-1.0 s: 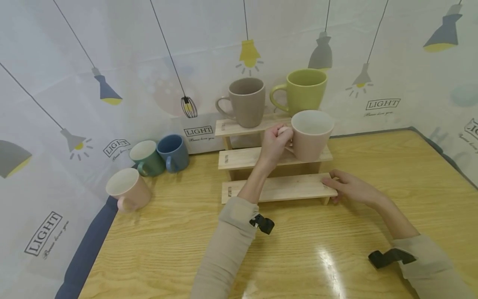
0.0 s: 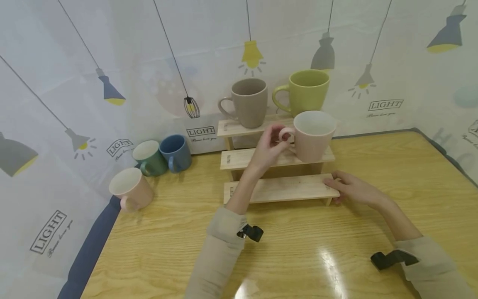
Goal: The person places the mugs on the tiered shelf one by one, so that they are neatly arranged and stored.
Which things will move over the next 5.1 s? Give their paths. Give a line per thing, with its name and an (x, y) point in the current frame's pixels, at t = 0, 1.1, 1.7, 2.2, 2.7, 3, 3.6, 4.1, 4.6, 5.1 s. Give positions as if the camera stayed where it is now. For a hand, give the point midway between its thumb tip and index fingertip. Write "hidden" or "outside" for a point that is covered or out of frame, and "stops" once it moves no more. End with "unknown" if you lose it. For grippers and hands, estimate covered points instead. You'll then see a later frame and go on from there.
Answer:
left hand: (285, 136) (250, 148) (227, 153) (202, 157) (179, 162) (172, 165) (176, 163) (181, 164) (181, 165) (175, 166)

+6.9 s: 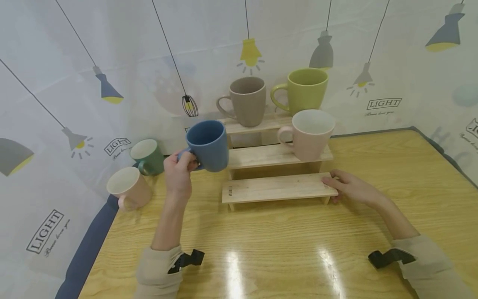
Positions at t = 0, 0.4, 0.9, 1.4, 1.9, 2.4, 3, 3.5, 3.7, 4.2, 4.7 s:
blue mug: (208, 145) (225, 145) (241, 143) (248, 141) (250, 141) stops
left hand: (193, 160) (207, 159) (222, 155) (229, 150) (229, 148) (230, 145) (231, 143) (232, 142) (232, 140) (222, 140) (203, 147)

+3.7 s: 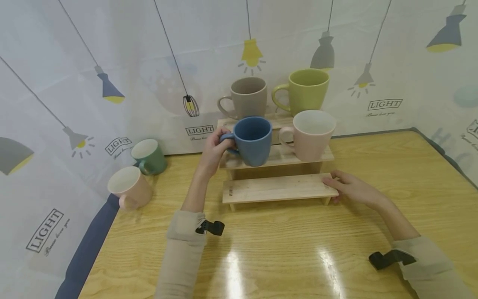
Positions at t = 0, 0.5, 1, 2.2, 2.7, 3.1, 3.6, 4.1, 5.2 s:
pink mug with white interior: (130, 188) (130, 188) (130, 188) (130, 188) (130, 188) (130, 188) (129, 187) (130, 187) (140, 190)
left hand: (233, 140) (223, 140) (204, 147) (146, 175) (125, 190) (125, 197) (139, 200) (138, 199) (130, 196)

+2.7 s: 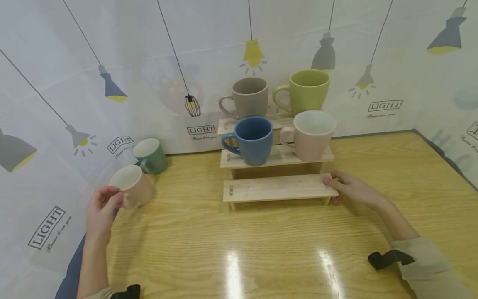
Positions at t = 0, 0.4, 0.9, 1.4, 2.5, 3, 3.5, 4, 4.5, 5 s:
pink mug with white interior: (131, 186) (131, 186) (131, 185) (132, 185) (142, 188) (156, 184) (176, 182) (203, 183) (236, 184) (259, 182)
left hand: (127, 188) (127, 195) (140, 198) (139, 198) (131, 194) (143, 189) (162, 187) (182, 189) (213, 188) (236, 184)

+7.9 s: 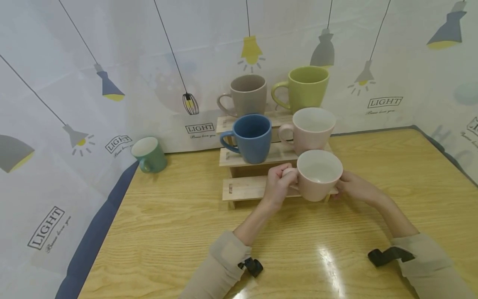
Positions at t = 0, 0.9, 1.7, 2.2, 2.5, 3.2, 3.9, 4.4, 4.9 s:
left hand: (290, 177) (287, 173) (256, 172) (231, 170) (206, 164) (153, 167) (147, 165) (154, 164) (146, 174)

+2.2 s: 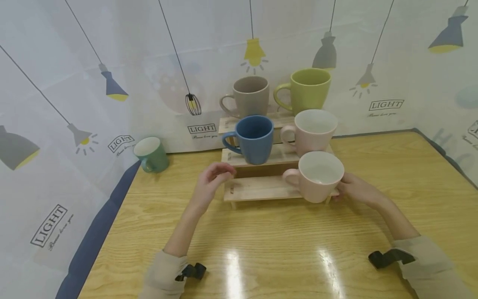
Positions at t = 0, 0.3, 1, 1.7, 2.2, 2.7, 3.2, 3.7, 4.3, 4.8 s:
teal green mug with white interior: (152, 154) (152, 154) (152, 154) (152, 155) (152, 157) (153, 163) (156, 168) (167, 167) (190, 171) (212, 177)
left hand: (232, 170) (208, 164) (155, 166) (149, 164) (156, 163) (148, 173) (146, 177) (153, 176) (171, 179) (191, 184)

